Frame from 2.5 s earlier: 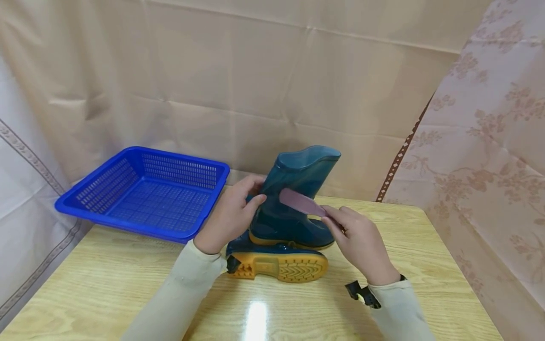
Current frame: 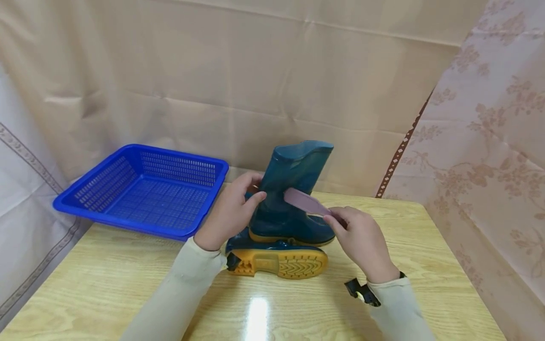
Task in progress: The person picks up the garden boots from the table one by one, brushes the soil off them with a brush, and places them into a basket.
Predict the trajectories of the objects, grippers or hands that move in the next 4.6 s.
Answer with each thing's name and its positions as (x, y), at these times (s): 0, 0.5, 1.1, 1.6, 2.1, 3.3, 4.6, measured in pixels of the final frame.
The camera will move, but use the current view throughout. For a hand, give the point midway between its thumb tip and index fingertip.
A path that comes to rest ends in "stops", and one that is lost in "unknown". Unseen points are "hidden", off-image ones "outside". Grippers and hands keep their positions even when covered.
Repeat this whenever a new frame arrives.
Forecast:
teal rubber boot with yellow sole: (289, 191) (289, 191) (290, 194) (289, 192) (288, 191) (294, 161) (302, 185)
pink cleaning brush: (311, 206) (314, 206) (314, 209) (324, 193) (327, 192) (324, 195) (335, 196)
left hand: (268, 187) (269, 187) (267, 185) (265, 184) (265, 187) (274, 156) (302, 186)
right hand: (323, 217) (324, 218) (334, 224) (340, 216) stops

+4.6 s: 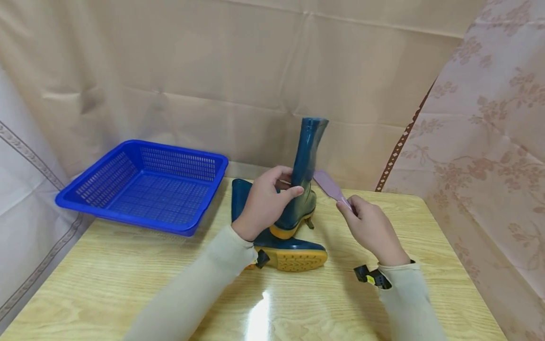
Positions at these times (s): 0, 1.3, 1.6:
teal rubber boot with yellow sole: (301, 181) (299, 180) (316, 168)
pink cleaning brush: (334, 191) (341, 188) (362, 191)
left hand: (302, 182) (300, 151) (294, 144)
right hand: (342, 210) (350, 207) (363, 200)

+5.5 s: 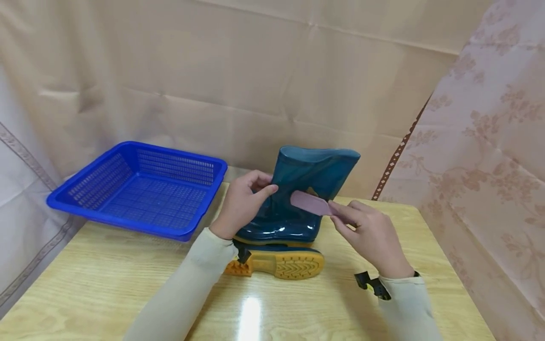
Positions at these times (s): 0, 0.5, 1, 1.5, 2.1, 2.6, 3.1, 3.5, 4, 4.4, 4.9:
pink cleaning brush: (318, 207) (322, 204) (326, 206) (322, 201) (318, 202) (322, 203) (326, 205) (330, 211) (314, 211) (320, 211) (326, 211)
right hand: (331, 213) (336, 210) (338, 213) (336, 209) (330, 211) (334, 210) (339, 212) (342, 217) (328, 218) (332, 218) (338, 219)

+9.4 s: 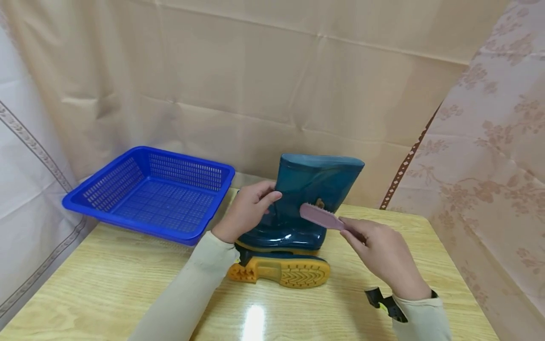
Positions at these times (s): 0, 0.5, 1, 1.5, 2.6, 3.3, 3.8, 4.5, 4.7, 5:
pink cleaning brush: (329, 221) (327, 217) (326, 216) (327, 217) (329, 218) (333, 207) (328, 212) (333, 219) (336, 221) (334, 217)

